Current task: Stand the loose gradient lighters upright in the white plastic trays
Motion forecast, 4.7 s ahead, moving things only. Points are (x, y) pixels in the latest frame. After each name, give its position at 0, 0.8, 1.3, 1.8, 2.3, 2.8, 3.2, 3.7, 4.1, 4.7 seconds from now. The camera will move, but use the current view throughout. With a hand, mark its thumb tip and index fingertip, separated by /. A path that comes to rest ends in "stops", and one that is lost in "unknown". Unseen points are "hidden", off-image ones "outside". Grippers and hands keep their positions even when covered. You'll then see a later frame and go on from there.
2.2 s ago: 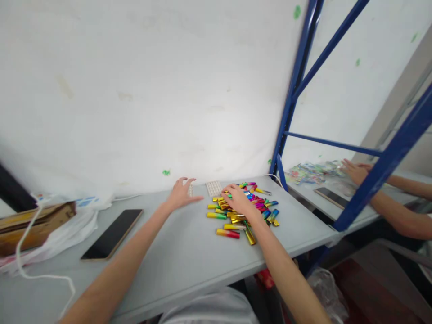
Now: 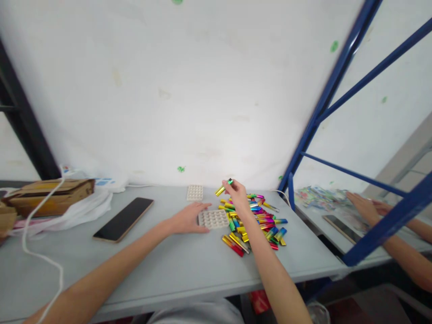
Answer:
green-gold gradient lighter: (224, 187) (216, 199) (210, 201) (202, 206) stops
left hand: (207, 232)/(212, 207) (202, 233)/(201, 214) (199, 233)/(199, 214) stops
right hand: (223, 180)/(225, 188) (212, 194)/(217, 206) (208, 194)/(209, 202) (199, 204)/(206, 211) (196, 213)/(202, 215) (229, 204)/(228, 205) (223, 193)/(220, 194) (207, 202)/(215, 207) (211, 194)/(213, 203) (215, 196)/(219, 207)

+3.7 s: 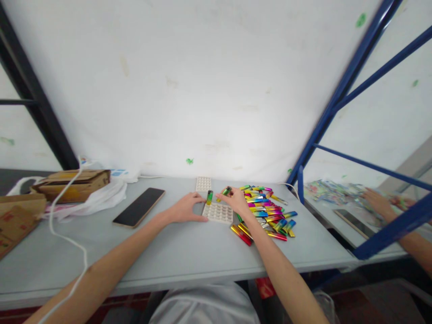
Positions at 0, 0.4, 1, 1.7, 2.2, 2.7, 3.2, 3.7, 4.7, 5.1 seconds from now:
green-gold gradient lighter: (227, 192) (228, 189) (234, 190) (214, 198) (210, 200) stops
red-gold gradient lighter: hidden hidden hidden hidden hidden (234, 193) (236, 185) (227, 195) (220, 195) (211, 201)
right hand: (215, 193)/(223, 199) (219, 186)/(221, 195) (224, 188)/(227, 199) (211, 196)/(217, 206) (206, 206)/(212, 210) (238, 196)/(236, 198) (236, 188)/(235, 189) (222, 185)/(222, 194) (218, 188)/(218, 196) (211, 197)/(216, 206)

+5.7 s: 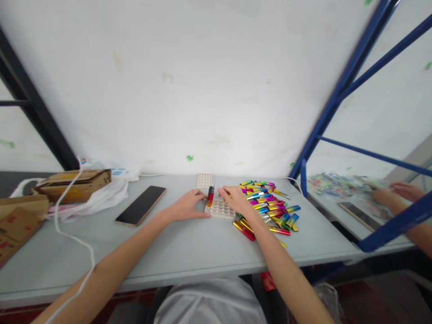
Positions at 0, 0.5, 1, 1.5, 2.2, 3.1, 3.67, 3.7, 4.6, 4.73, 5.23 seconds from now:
magenta-gold gradient lighter: hidden (237, 189) (228, 182) (224, 193) (230, 189) (218, 194) (210, 202) stops
right hand: (217, 190)/(220, 200) (239, 192)/(237, 191) (230, 180)/(230, 178) (225, 180)/(223, 186) (229, 178)/(231, 194) (211, 193)/(218, 197) (205, 202)/(214, 203) (204, 202)/(214, 203) (262, 195)/(256, 195) (260, 196)/(256, 195) (253, 198)/(250, 197)

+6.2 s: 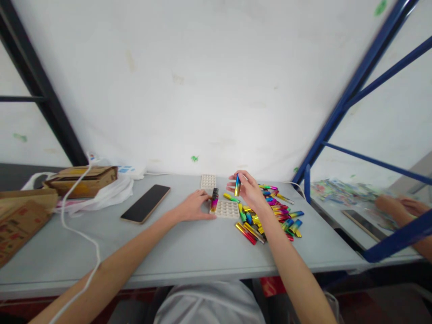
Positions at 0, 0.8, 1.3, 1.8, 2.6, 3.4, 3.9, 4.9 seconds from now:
blue-gold gradient lighter: (238, 185) (232, 193) (225, 196) (217, 204) (213, 207) stops
silver-gold gradient lighter: hidden hidden hidden hidden (244, 188) (242, 190) (233, 187) (234, 190)
right hand: (239, 174)/(236, 175) (231, 183)/(233, 198) (224, 185)/(221, 191) (213, 201)/(219, 206) (246, 193)/(243, 190) (239, 184)/(237, 184) (231, 187)/(230, 183) (229, 186)/(232, 197)

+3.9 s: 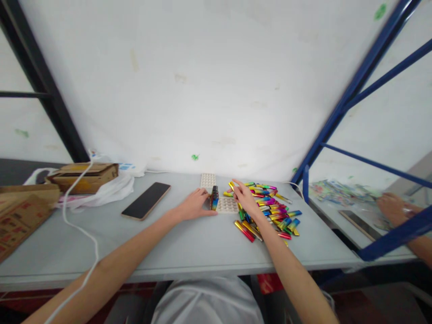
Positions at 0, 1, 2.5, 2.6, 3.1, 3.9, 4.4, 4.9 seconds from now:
silver-gold gradient lighter: (233, 186) (236, 189) (223, 194) stops
right hand: (231, 186)/(229, 182) (229, 185)/(231, 195) (220, 194)/(222, 200) (219, 196)/(221, 200) (233, 192)/(232, 193) (243, 185)/(241, 188) (236, 176)/(234, 181) (227, 184)/(231, 196)

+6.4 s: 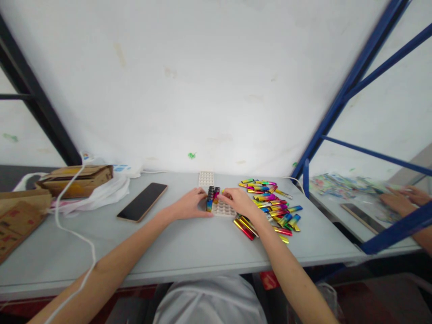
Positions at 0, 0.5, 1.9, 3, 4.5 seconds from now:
red-gold gradient lighter: (244, 229) (244, 229) (233, 188) (219, 199) (216, 200)
right hand: (217, 195)/(224, 202) (249, 237)/(249, 234) (226, 185)/(230, 197) (216, 199)/(220, 204) (231, 172)/(229, 177)

